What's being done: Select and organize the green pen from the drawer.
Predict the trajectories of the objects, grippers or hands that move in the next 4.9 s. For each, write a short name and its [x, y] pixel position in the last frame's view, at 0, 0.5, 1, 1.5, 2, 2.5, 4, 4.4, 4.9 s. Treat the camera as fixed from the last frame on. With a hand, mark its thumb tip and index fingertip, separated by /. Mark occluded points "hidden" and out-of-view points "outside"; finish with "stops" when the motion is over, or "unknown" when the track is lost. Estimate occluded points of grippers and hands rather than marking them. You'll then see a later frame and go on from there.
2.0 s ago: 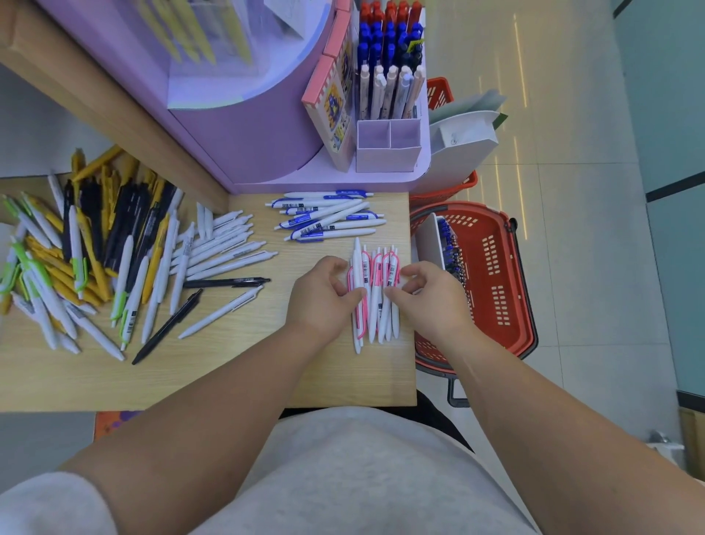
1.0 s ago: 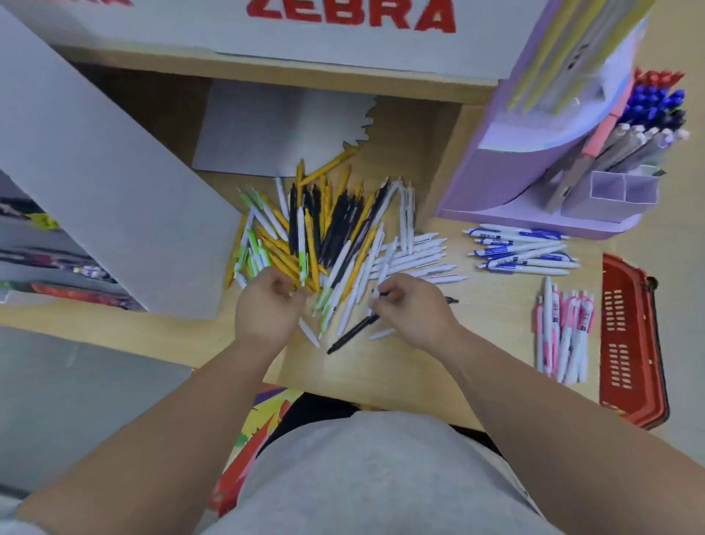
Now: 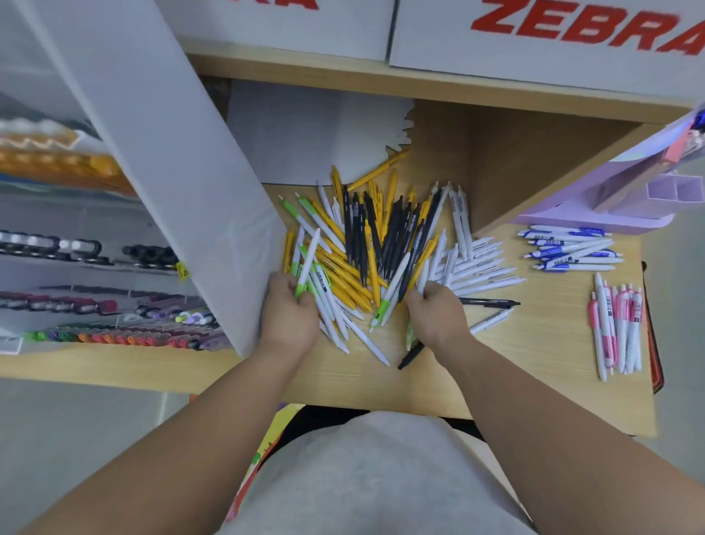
small bunch of green and white pens: [308, 265] [309, 263] [297, 276] [300, 294] [310, 291] [316, 292] [304, 260] [291, 293] [292, 285]
bunch of green and white pens: [418, 298] [397, 283] [369, 271] [337, 279] [340, 293] [355, 310] [362, 216] [333, 206] [315, 205]
left hand: [301, 294]/[303, 288] [320, 279]/[314, 290] [312, 299]/[319, 300] [302, 320]/[314, 308] [313, 315]/[321, 316] [322, 313]/[333, 315] [314, 284]/[317, 279] [297, 314]/[304, 301] [298, 312]/[305, 302]
right hand: [415, 294]/[424, 308] [385, 282]/[399, 299] [359, 281]/[362, 295] [323, 297]/[340, 301] [328, 314]/[349, 314] [327, 318]/[341, 330] [355, 241]/[373, 243] [321, 228]/[339, 223] [305, 228]/[324, 223]

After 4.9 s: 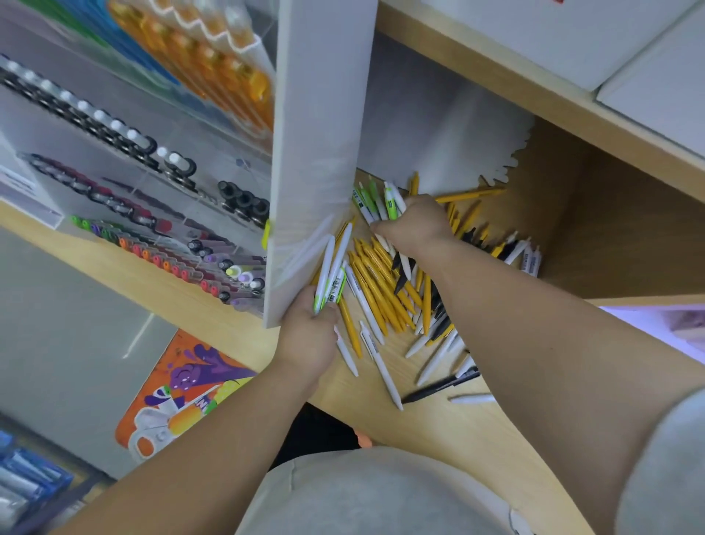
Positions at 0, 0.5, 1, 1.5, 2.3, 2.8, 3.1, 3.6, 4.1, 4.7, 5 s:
small bunch of green and white pens: [332, 274] [332, 272] [350, 274] [467, 324] [538, 430] [564, 443] [553, 445] [544, 444] [552, 447] [548, 453] [558, 453]
bunch of green and white pens: [388, 205] [371, 214] [416, 219] [557, 377] [578, 458] [572, 452] [577, 451] [574, 449] [562, 446] [562, 449] [572, 453]
left hand: [329, 304]/[341, 298] [329, 301]/[341, 294] [346, 300]/[357, 291] [450, 346]/[458, 341] [509, 454]/[520, 462] [540, 451]/[531, 475] [531, 448]/[522, 463] [532, 475]/[525, 447] [538, 461]/[531, 459] [538, 447]/[535, 436] [546, 442]/[551, 422]
right hand: [369, 224]/[389, 226] [351, 237]/[383, 233] [398, 246]/[410, 248] [531, 400]/[554, 428] [564, 472]/[574, 483] [590, 469]/[581, 455] [611, 466]/[622, 440] [582, 487]/[596, 456] [574, 467]/[586, 440] [584, 462]/[591, 440] [592, 475]/[596, 459]

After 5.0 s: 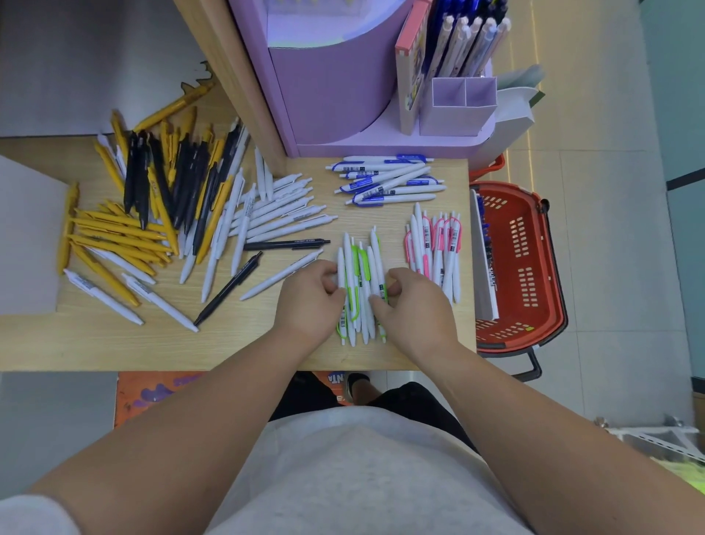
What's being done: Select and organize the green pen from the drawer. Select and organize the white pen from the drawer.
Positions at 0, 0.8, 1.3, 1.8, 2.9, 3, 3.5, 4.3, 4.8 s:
bunch of green and white pens: [370, 285] [378, 283] [379, 273] stops
white pen: hidden hidden hidden [226, 243] [258, 283] [267, 297] [280, 309] [223, 287] [254, 294]
white pen: [161, 302] [161, 302] [161, 302] [143, 285] [128, 292] [125, 304] [225, 299] [212, 310] [231, 300]
left hand: [339, 287]/[341, 269] [327, 286]/[331, 267] [215, 300]/[199, 293] [180, 308]/[160, 283] [138, 286]/[140, 286] [135, 296]/[137, 298] [231, 325]/[225, 323] [160, 284]/[144, 288] [183, 259]/[172, 264]
right hand: [376, 292]/[387, 278] [374, 290]/[388, 280] [268, 292]/[281, 257] [222, 269]/[236, 258] [260, 293]/[257, 289] [271, 303]/[266, 300] [288, 320]/[283, 311] [223, 305]/[247, 291] [247, 288]/[276, 270]

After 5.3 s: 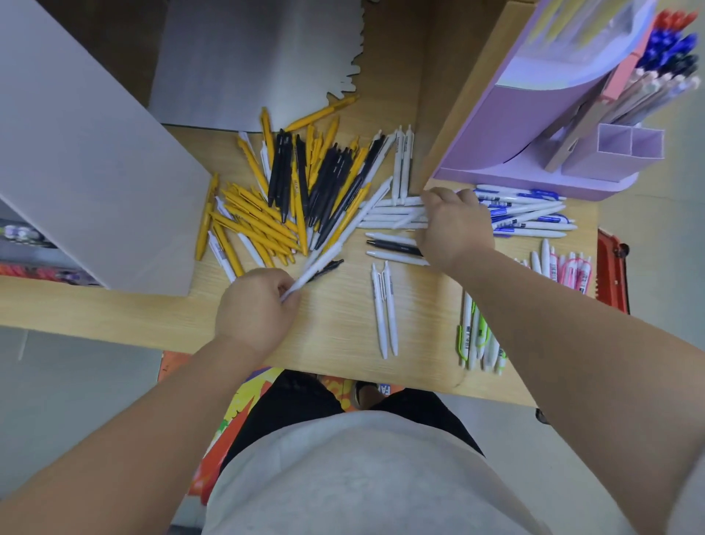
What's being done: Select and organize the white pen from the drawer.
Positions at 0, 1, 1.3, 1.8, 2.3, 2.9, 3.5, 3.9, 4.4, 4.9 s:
white pen: [391, 309] [391, 309] [391, 309] [391, 309] [391, 309] [368, 325] [379, 327] [380, 325] [380, 335] hidden
white pen: [379, 311] [379, 311] [379, 311] [379, 311] [379, 319] [361, 320] [372, 319] [367, 314] [373, 329] hidden
white pen: [313, 270] [346, 290] [350, 289] [351, 286] [359, 281] [349, 284] [366, 274] [356, 275] [369, 292] hidden
bunch of white pens: [397, 214] [392, 230] [395, 227] [429, 213] [412, 296] [388, 296] [399, 297] [397, 302] [396, 317] [376, 309]
left hand: [294, 288]/[293, 291] [351, 311]/[336, 306] [355, 310]/[341, 301] [367, 300]/[340, 286] [391, 301]/[352, 277] [367, 303]/[347, 269] [375, 295]/[369, 256] [377, 295]/[359, 268] [377, 312]/[364, 293] [306, 287]/[302, 270]
right hand: [425, 227]/[426, 194] [405, 248]/[421, 237] [410, 241]/[424, 237] [434, 240]/[452, 244] [411, 315]/[423, 317] [391, 301]/[402, 296] [410, 295]/[425, 308] [398, 272]/[409, 284] [410, 285]/[419, 280] [435, 258]/[434, 259]

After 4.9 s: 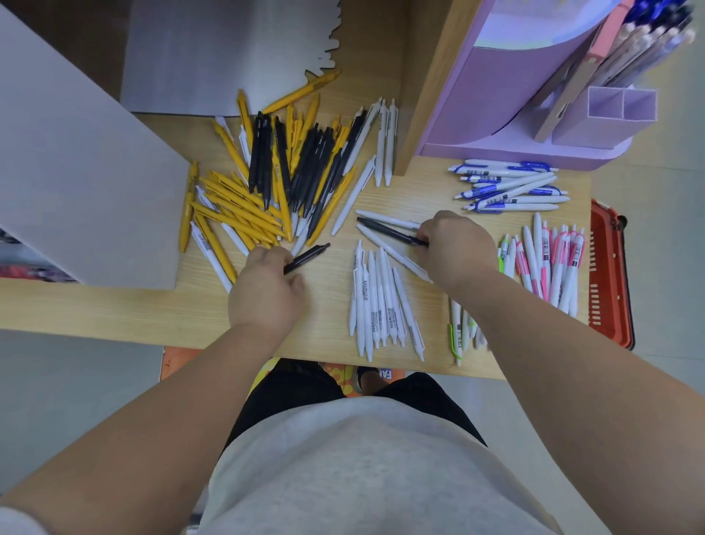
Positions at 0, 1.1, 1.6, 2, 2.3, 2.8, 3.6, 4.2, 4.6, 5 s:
black pen: [302, 260] [244, 258] [248, 220] [233, 272] [241, 270] [224, 242] [214, 280] stops
black pen: [393, 232] [255, 259] [259, 223] [251, 273] [241, 268] [230, 242] [224, 280] stops
bunch of white pens: [382, 300] [382, 300] [382, 300] [382, 300] [382, 300] [382, 300] [368, 299] stops
pair of white pens: [391, 236] [391, 236] [391, 236] [391, 236] [391, 236] [390, 232] [389, 280] [397, 276] [401, 285] [404, 264]
left hand: [293, 274]/[289, 257] [237, 274]/[234, 261] [234, 235]/[240, 216] [226, 292]/[223, 274] [244, 282]/[233, 273] [270, 270]/[250, 253] [351, 300]/[341, 274] [346, 301]/[337, 278] stops
right hand: [424, 238]/[423, 239] [300, 283]/[310, 278] [310, 249]/[315, 251] [273, 294]/[279, 288] [269, 306]/[270, 298] [413, 236]/[420, 228] [392, 315]/[407, 330] [388, 261]/[406, 266] [393, 263]/[408, 260] [404, 257]/[413, 265]

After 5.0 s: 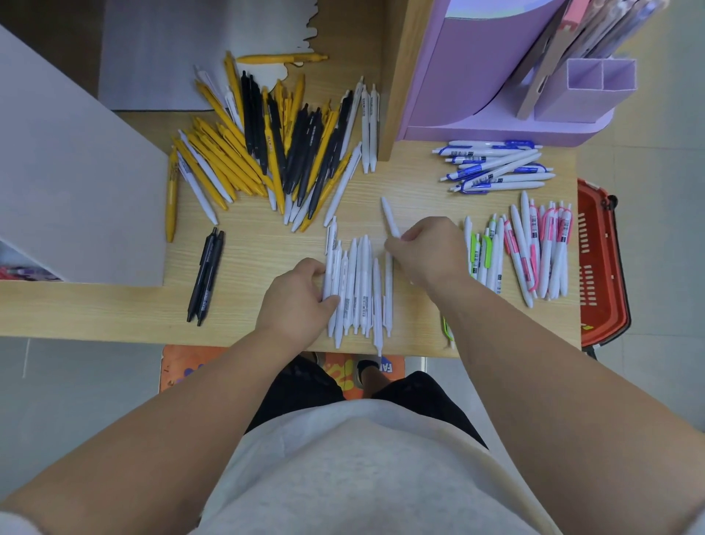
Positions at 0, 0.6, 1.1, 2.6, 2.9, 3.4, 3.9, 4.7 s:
bunch of white pens: [356, 286] [356, 285] [366, 295] [374, 294] stops
pair of white pens: [392, 248] [384, 279] [387, 286] [394, 291] stops
white pen: [343, 184] [343, 184] [343, 184] [309, 222] [285, 239] [283, 247] [283, 243] [305, 281]
pair of white pens: [369, 128] [369, 128] [369, 128] [362, 133] [366, 138] [365, 133] [363, 142] [376, 191]
left hand: [335, 292]/[325, 266] [334, 291]/[322, 262] [348, 294]/[338, 298] [292, 257]/[291, 257] [272, 280]/[272, 278] [275, 269]/[266, 271] [273, 263]/[269, 265] [311, 292]/[298, 292]
right hand: [392, 241]/[402, 249] [372, 288]/[392, 286] [382, 295]/[399, 277] [367, 193]/[366, 167] [358, 165]/[367, 151] [354, 165]/[356, 181] [357, 178]/[362, 183] [370, 207]/[396, 203]

